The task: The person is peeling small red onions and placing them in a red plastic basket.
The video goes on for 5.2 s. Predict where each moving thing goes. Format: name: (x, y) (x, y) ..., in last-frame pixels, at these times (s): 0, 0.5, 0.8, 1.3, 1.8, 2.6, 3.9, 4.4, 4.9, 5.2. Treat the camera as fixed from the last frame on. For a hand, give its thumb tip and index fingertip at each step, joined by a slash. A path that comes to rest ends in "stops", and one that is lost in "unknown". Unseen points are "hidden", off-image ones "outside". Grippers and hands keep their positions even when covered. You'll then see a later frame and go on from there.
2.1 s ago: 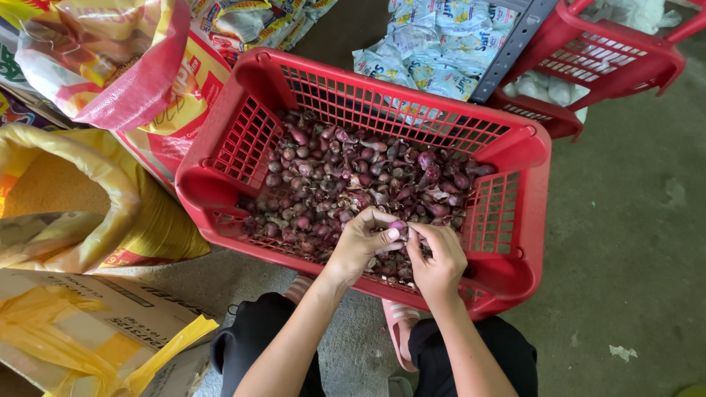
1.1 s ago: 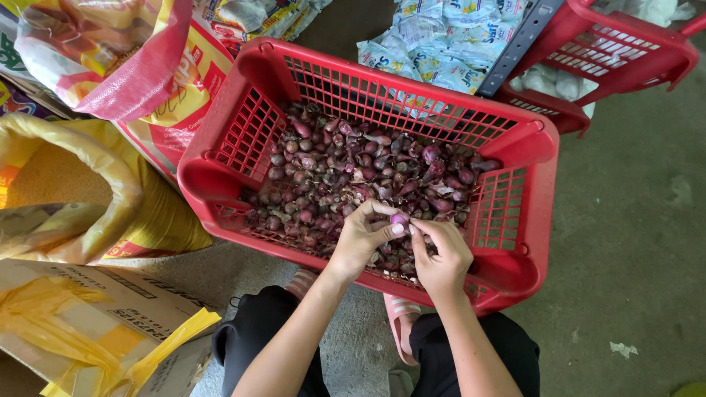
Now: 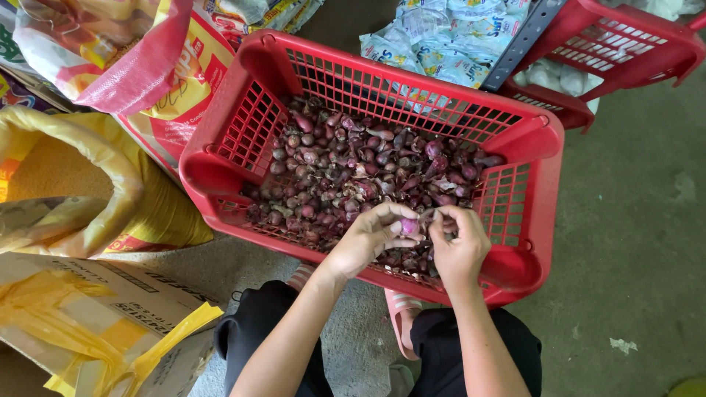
small peeled purple onion: (409, 227) (400, 212) (405, 214) (405, 215) (405, 216) (403, 220) hidden hidden hidden hidden
cardboard box with yellow tape: (99, 324) (99, 324) (99, 324) (99, 324) (99, 324) (99, 324) hidden hidden (102, 329) (88, 351)
left hand: (401, 224)/(415, 213) (396, 216)/(399, 202) (405, 221)/(405, 205) stops
right hand: (439, 212)/(440, 209) (416, 222)/(414, 217) (410, 224)/(412, 221) (413, 224)/(412, 222) (414, 223)/(412, 223) (440, 214)/(439, 214) (436, 236)/(439, 231) (448, 226)/(448, 219) (455, 232)/(452, 225) (459, 220)/(458, 223)

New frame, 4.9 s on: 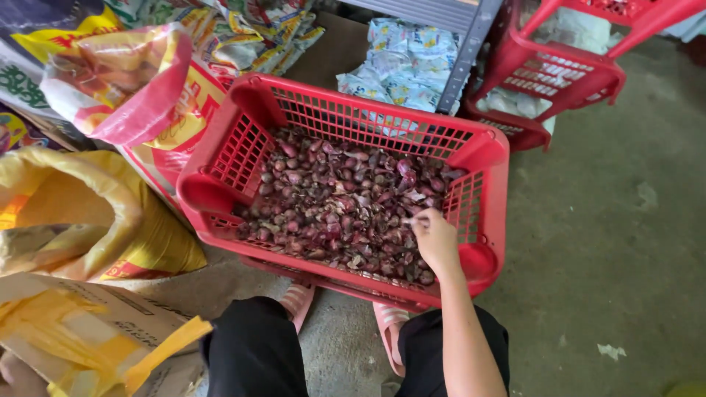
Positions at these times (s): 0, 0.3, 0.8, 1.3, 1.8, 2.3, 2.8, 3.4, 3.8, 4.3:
small dark red onion: hidden hidden hidden (341, 165) (396, 211) (395, 210) (394, 209) (388, 215) (390, 210) hidden
left hand: (11, 352)/(21, 341) (206, 222)/(207, 209) (298, 159)/(291, 151) (343, 181)/(343, 149) (402, 224)/(401, 202) (399, 214)/(406, 206) (394, 209)/(401, 209) (383, 212)/(391, 207) (379, 186)/(391, 180) (276, 199)/(263, 195)
right hand: (417, 226)/(415, 221) (418, 213)/(419, 218) (391, 220)/(392, 216) (385, 216)/(387, 204) (404, 211)/(406, 206) (405, 210)/(403, 203) (416, 208)/(404, 205) (403, 215)/(394, 211) (383, 224)/(394, 217) (400, 210)/(413, 205)

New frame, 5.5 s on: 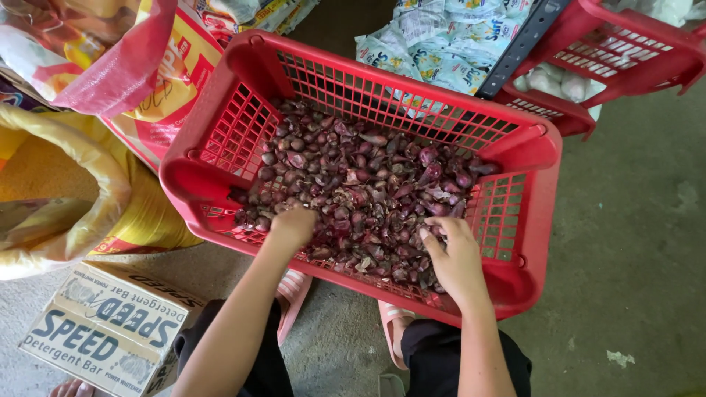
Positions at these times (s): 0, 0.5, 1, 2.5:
small dark red onion: hidden (337, 212) (381, 223) (389, 224)
left hand: (304, 227)/(304, 222) (345, 225)/(347, 219) (385, 204)/(387, 220) (400, 210)/(398, 206)
right hand: (421, 232)/(425, 222) (404, 235)/(404, 224) (387, 238)/(387, 238) (402, 227)/(387, 230)

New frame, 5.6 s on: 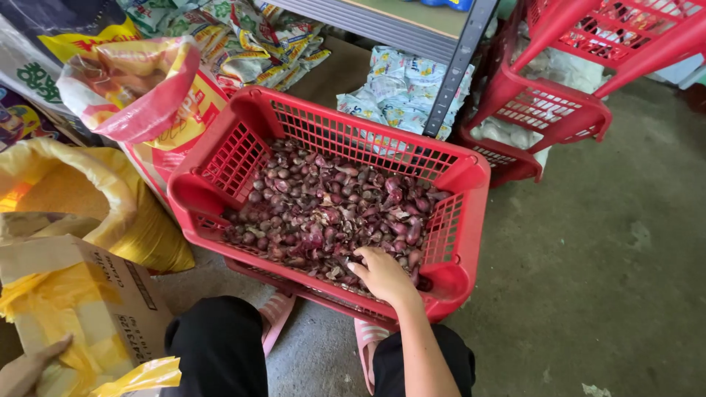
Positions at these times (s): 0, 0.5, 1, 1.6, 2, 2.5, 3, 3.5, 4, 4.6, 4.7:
cardboard box with yellow tape: (83, 320) (77, 337) (154, 276) stops
larger red onion: hidden hidden hidden hidden hidden (341, 239) (381, 231) (387, 221) (397, 223) (397, 232) (396, 233)
left hand: (69, 339)/(65, 355) (33, 323)/(39, 314) (139, 225)/(141, 255) (388, 224)/(399, 209) (395, 222)/(395, 219) (350, 253)/(352, 240) (371, 239)/(375, 218) (368, 234)/(382, 215) (386, 229)/(387, 217) (389, 235)/(396, 216) (382, 234)/(395, 217)
right hand: (353, 265)/(359, 255) (359, 262)/(363, 255) (360, 258)/(363, 250) (394, 241)/(398, 235) (389, 243)/(393, 237) (388, 235)/(392, 221) (377, 232)/(373, 222) (383, 234)/(386, 217) (407, 219)/(399, 225) (409, 220)/(390, 232) (410, 218)/(390, 232)

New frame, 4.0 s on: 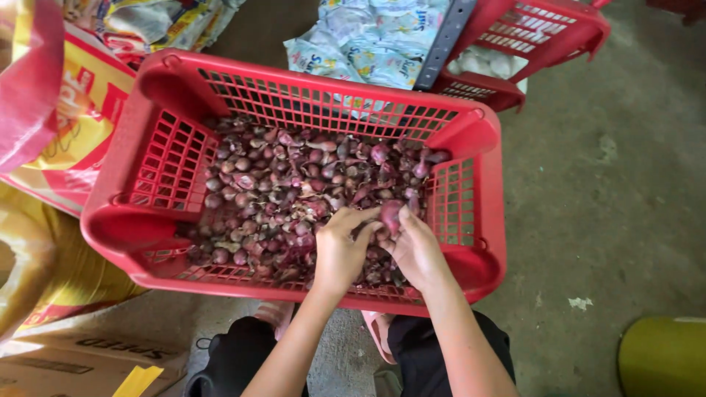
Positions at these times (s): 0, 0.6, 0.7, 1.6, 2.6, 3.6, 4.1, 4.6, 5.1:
larger red onion: (392, 214) (393, 225) (393, 227) (391, 222) (387, 218) (373, 219) (371, 216) (369, 214) (361, 216)
left hand: (380, 225)/(380, 211) (387, 236)/(393, 212) (378, 236)/(392, 214) (376, 227)/(383, 214) (393, 242)/(386, 201) (366, 239)/(371, 208) (368, 237)/(366, 202) (376, 229)/(368, 200) (351, 206)/(364, 202)
right hand: (402, 205)/(392, 213) (403, 204)/(382, 220) (404, 202)/(382, 221) (399, 204)/(393, 222) (401, 206)/(389, 211) (378, 230)/(379, 204) (374, 230)/(379, 197) (383, 224)/(392, 226) (383, 215)/(385, 193)

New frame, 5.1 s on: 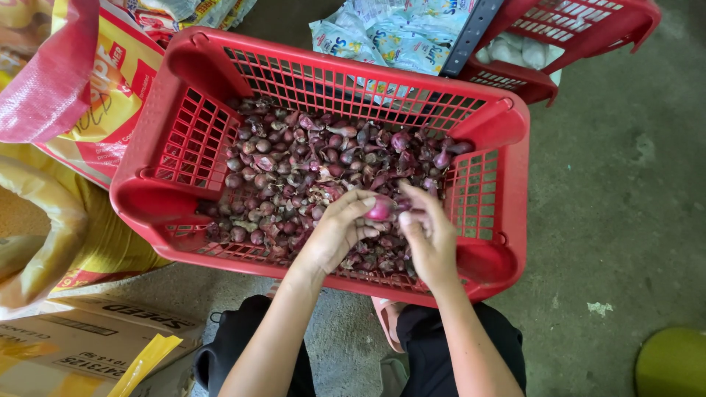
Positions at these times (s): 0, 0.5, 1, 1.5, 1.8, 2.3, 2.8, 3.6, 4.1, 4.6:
left hand: (369, 198)/(382, 194) (394, 219)/(387, 204) (395, 227)/(378, 200) (399, 231)/(385, 203) (386, 223)/(383, 199) (386, 225)/(385, 205) (388, 223)/(376, 205) (389, 220)/(377, 203) (363, 199)/(376, 195) (371, 197)/(379, 204)
right hand: (402, 209)/(404, 186) (410, 208)/(391, 202) (397, 214)/(384, 199) (404, 198)/(394, 191) (385, 213)/(386, 190) (396, 210)/(386, 196) (415, 208)/(405, 195) (396, 206)/(392, 197) (412, 200)/(403, 192) (390, 215)/(381, 199)

